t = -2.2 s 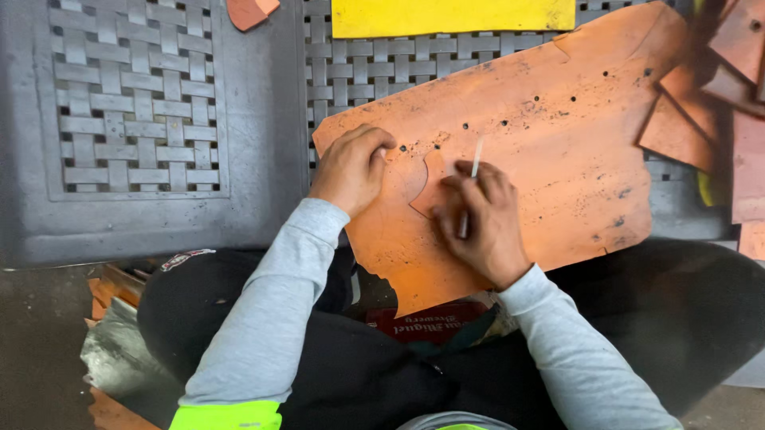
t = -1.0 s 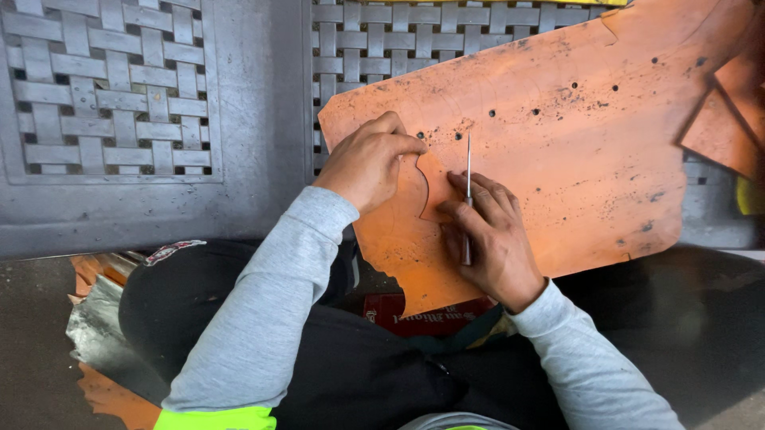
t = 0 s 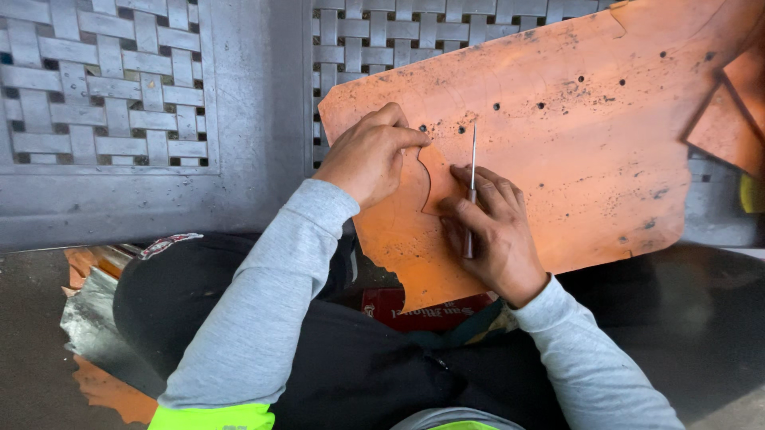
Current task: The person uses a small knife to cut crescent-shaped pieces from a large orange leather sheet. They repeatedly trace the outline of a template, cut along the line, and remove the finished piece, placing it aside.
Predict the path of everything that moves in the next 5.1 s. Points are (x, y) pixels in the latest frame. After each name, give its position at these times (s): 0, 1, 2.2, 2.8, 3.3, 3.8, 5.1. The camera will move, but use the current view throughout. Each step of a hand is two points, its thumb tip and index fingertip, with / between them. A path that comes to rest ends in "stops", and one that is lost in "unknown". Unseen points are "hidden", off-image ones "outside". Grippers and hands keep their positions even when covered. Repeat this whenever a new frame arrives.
wooden-handled awl: (472, 193) (471, 191) (491, 168) (488, 167) (498, 187) (488, 272) (542, 255)
small curved orange template: (439, 180) (438, 179) (429, 167) (428, 167) (428, 174) (440, 196) (440, 187)
left hand: (397, 150)/(423, 145) (395, 151)/(424, 143) (433, 217)/(435, 177) (434, 217)/(435, 182) (435, 217)/(436, 184) (434, 218)/(433, 189) (428, 208)/(432, 194)
right hand: (446, 223)/(443, 203) (444, 221)/(441, 204) (494, 158)/(491, 154) (487, 156)/(486, 164) (489, 179)/(495, 193) (480, 265)/(485, 279) (537, 260)/(541, 250)

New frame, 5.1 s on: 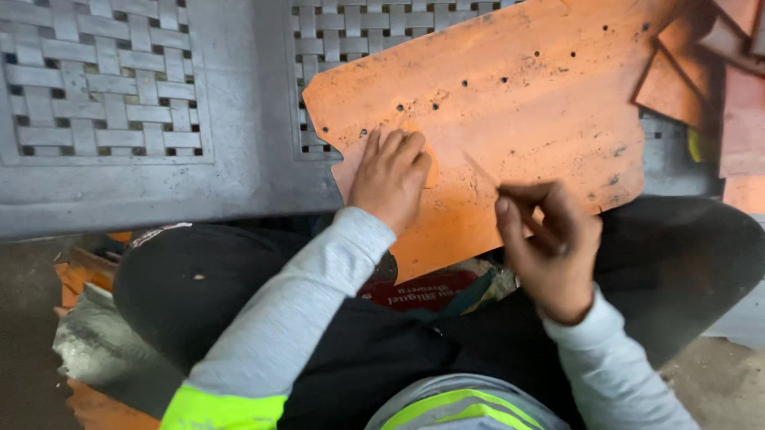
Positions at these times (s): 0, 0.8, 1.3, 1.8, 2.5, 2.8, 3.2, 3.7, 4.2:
wooden-handled awl: (512, 201) (416, 83) (414, 82) (412, 78) (488, 141) (444, 130) (436, 132) (424, 121) (486, 203)
left hand: (413, 180)/(416, 169) (446, 187)/(435, 156) (447, 187)/(434, 157) (444, 187)/(433, 156) (428, 188)/(403, 122) (429, 187)/(396, 121) (433, 190)/(397, 122) (434, 191)/(396, 128) (426, 191)/(401, 127)
right hand: (508, 204)/(511, 196) (406, 85)/(417, 83) (405, 86)/(414, 85) (405, 82)/(412, 79) (480, 138)/(478, 141) (434, 130)/(448, 139) (426, 131)/(438, 138) (414, 132)/(426, 127) (480, 212)/(472, 201)

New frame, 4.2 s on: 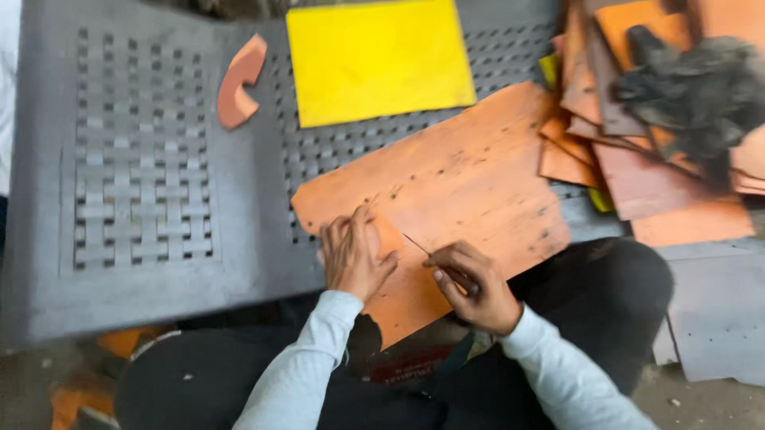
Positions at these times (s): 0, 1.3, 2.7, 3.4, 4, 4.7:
wooden-handled awl: (440, 263) (418, 295) (538, 240) (426, 257) (486, 200) (492, 216)
small curved orange template: (387, 236) (379, 244) (352, 252) (395, 258) (451, 202) (451, 215)
large orange leather sheet: (438, 209) (438, 209) (438, 209) (438, 209) (438, 209) (419, 210)
left hand: (394, 259)/(367, 207) (373, 248)/(376, 242) (360, 269)/(342, 238) (398, 261)/(403, 252) (382, 224)/(344, 179) (399, 320)/(405, 301)
right hand: (436, 271)/(428, 263) (417, 301)/(411, 288) (528, 233)/(521, 223) (418, 271)/(407, 245) (468, 204)/(469, 195) (466, 218)/(472, 207)

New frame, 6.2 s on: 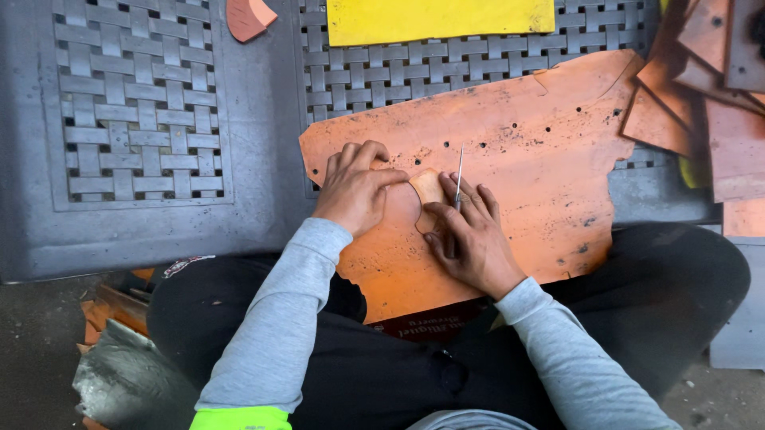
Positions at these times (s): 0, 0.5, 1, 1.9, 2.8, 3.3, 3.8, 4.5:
left hand: (381, 190)/(404, 181) (383, 190)/(402, 181) (375, 182)/(398, 177) (377, 188)/(398, 182) (378, 188)/(398, 182) (376, 185)/(398, 180) (377, 186)/(398, 177) (417, 214)/(427, 198)

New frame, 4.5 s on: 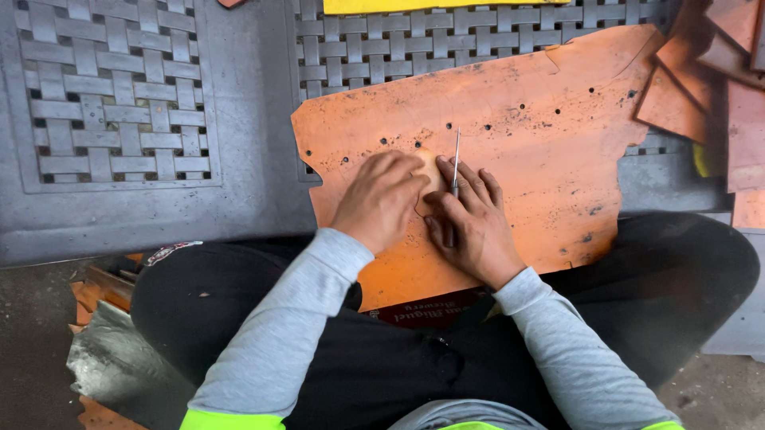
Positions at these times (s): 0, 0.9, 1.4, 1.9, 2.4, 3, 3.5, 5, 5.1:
wooden-handled awl: (454, 188) (485, 132) (480, 133) (484, 188) (480, 257) (439, 264) (443, 262) (441, 110) (441, 109)
left hand: (415, 197)/(426, 180) (428, 206)/(423, 185) (427, 209)/(429, 177) (424, 213)/(423, 192) (421, 200)/(420, 194) (414, 194)/(419, 189) (421, 200)/(419, 191) (454, 212)/(441, 191) (454, 213)/(441, 191)
right hand: (430, 221)/(435, 200) (470, 123)/(467, 131) (464, 126)/(463, 138) (476, 162)/(466, 185) (469, 240)/(456, 250) (430, 259)/(425, 241) (436, 260)/(427, 245) (427, 109)/(433, 114) (426, 110)/(432, 115)

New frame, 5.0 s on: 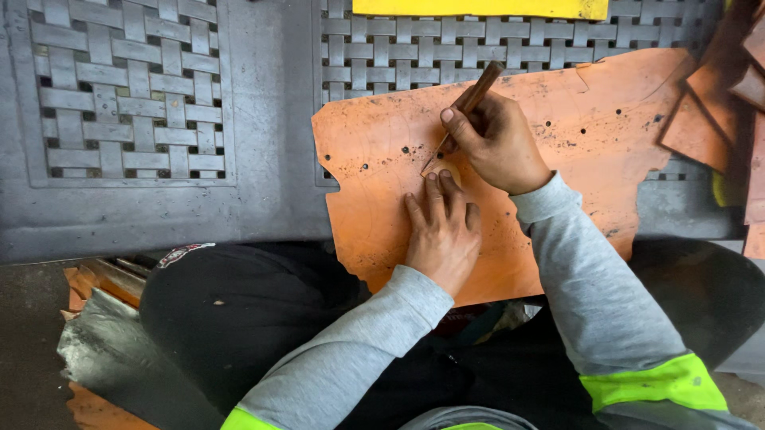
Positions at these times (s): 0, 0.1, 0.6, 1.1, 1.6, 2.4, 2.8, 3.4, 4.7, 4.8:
wooden-handled awl: (461, 117) (462, 117) (462, 121) (573, 131) (460, 165) (431, 166) (509, 224) (579, 196) (504, 192) (503, 187)
small curved orange template: (445, 179) (445, 179) (446, 180) (444, 181) (446, 189) (443, 200) (443, 188) (401, 176) (467, 190) (467, 188)
left hand: (466, 223)/(454, 200) (465, 224)/(453, 200) (465, 224)/(454, 202) (444, 222)/(441, 194) (446, 220)/(413, 151) (448, 229)/(414, 165) (448, 222)/(418, 156) (388, 202)/(386, 180) (430, 199)/(431, 144) (467, 254)/(453, 180)
right hand: (447, 115)/(452, 121) (446, 116)/(451, 122) (447, 123)/(455, 131) (550, 131)/(549, 132) (450, 171)/(457, 172) (433, 179)/(436, 174) (490, 222)/(485, 211) (565, 188)/(562, 181) (472, 235)/(478, 200) (475, 234)/(479, 201)

